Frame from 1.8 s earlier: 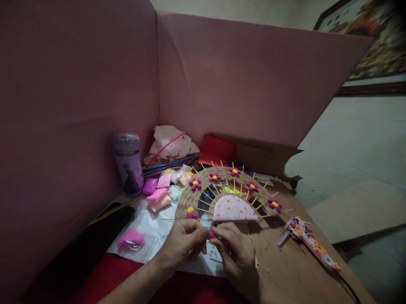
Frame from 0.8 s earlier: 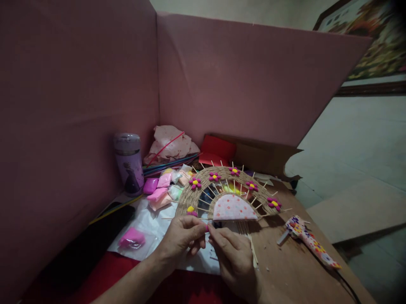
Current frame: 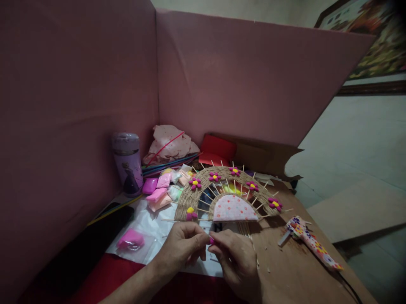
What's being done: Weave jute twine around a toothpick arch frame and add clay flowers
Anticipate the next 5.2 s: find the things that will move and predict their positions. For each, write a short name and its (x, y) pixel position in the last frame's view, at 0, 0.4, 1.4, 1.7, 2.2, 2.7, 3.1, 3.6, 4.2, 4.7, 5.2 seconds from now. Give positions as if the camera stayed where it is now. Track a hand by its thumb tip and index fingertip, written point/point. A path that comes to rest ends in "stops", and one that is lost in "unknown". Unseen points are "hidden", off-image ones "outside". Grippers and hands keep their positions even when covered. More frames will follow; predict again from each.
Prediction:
small magenta clay petal: (211, 240) (210, 237) (206, 220) (195, 209) stops
left hand: (211, 232)/(205, 247) (211, 229)/(206, 241) (193, 212)/(194, 220) (177, 201)/(175, 197) (172, 199)/(161, 194) (177, 201)/(171, 197) (175, 203)/(177, 200) (183, 216)/(179, 208) (183, 213)/(179, 208) stops
right hand: (214, 247)/(208, 238) (214, 243)/(209, 234) (212, 225)/(206, 221) (202, 207)/(197, 207) (199, 207)/(195, 208) (198, 209)/(195, 209) (197, 209)/(194, 209) (201, 209)/(194, 210) (209, 212)/(193, 211) (208, 216)/(196, 213) (206, 215)/(194, 208)

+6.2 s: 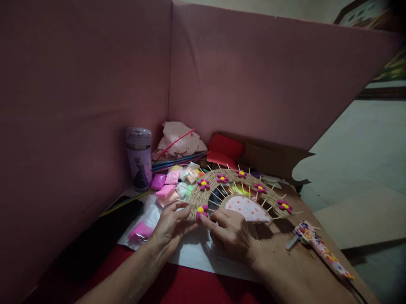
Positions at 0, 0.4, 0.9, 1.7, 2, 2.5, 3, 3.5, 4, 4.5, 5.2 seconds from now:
jute twine arch with clay flowers: (237, 194) (237, 194) (238, 194) (238, 194) (238, 194) (244, 200) stops
lump of magenta clay: hidden hidden hidden hidden hidden (220, 207) (213, 220) (210, 218) (211, 212) hidden hidden
left hand: (192, 209)/(188, 204) (192, 209)/(189, 204) (192, 209)/(189, 204) (192, 208)/(189, 205) (193, 208)/(190, 205) (184, 201)/(175, 196) (211, 226)/(215, 220) (207, 219)/(209, 217) (207, 217)/(207, 211) (206, 221)/(213, 221) (202, 219)/(208, 217)
right hand: (211, 227)/(199, 216) (208, 226)/(197, 216) (215, 222)/(207, 207) (214, 217)/(206, 206) (215, 216)/(206, 204) (218, 209)/(217, 193) (213, 220)/(208, 200) (209, 223)/(203, 215) (209, 214)/(207, 209) (209, 215)/(209, 218) (208, 219)/(203, 218)

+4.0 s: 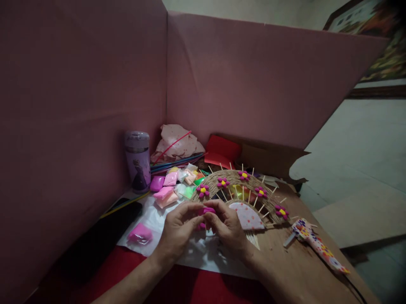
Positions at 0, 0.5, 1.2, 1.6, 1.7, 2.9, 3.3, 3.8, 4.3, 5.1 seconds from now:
lump of magenta clay: (208, 211) hidden hidden (215, 214) (227, 208) hidden hidden hidden hidden (217, 224)
left hand: (204, 216)/(204, 210) (203, 220)/(210, 220) (199, 218)/(205, 216) (197, 213)/(200, 212) (193, 206)/(194, 204) (197, 205)/(200, 204) (203, 211)/(200, 211) (202, 212)/(199, 211) (203, 214)/(200, 213) (198, 208)/(197, 204)
right hand: (206, 213)/(204, 208) (206, 214)/(206, 217) (205, 218)/(201, 217) (208, 212)/(207, 216) (218, 205)/(217, 209) (209, 214)/(203, 207) (203, 219)/(200, 214) (204, 219)/(200, 218) (204, 220)/(201, 221) (211, 214)/(210, 219)

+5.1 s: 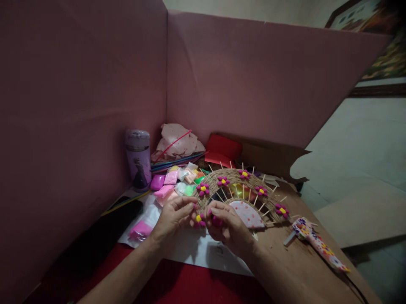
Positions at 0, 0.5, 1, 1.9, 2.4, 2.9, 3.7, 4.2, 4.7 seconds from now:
right hand: (210, 211)/(210, 217) (216, 202)/(211, 212) (214, 199)/(211, 217) (214, 199)/(207, 207) (216, 197)/(206, 206) (213, 200)/(208, 208) stops

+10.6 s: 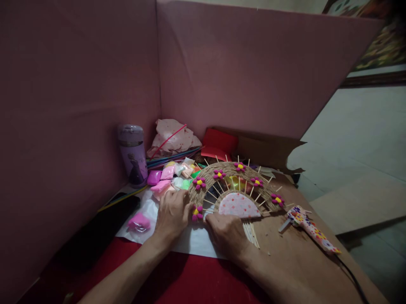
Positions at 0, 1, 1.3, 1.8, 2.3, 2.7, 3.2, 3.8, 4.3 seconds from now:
lump of magenta clay: hidden hidden hidden hidden hidden (223, 210) (214, 210) (214, 218) (214, 219)
left hand: (190, 203)/(190, 198) (187, 198)/(187, 194) (189, 199)/(188, 195) (190, 200)/(189, 194) (190, 200)/(188, 195) (187, 199)/(187, 194) (204, 210)/(204, 207) (209, 217)/(207, 216) (214, 216)/(206, 217)
right hand: (208, 220)/(211, 227) (209, 226)/(201, 207) (209, 223)/(196, 207) (206, 221)/(192, 207) (206, 222)/(195, 207) (215, 205)/(211, 193) (213, 214)/(216, 195) (213, 220)/(211, 207) (212, 221)/(210, 208)

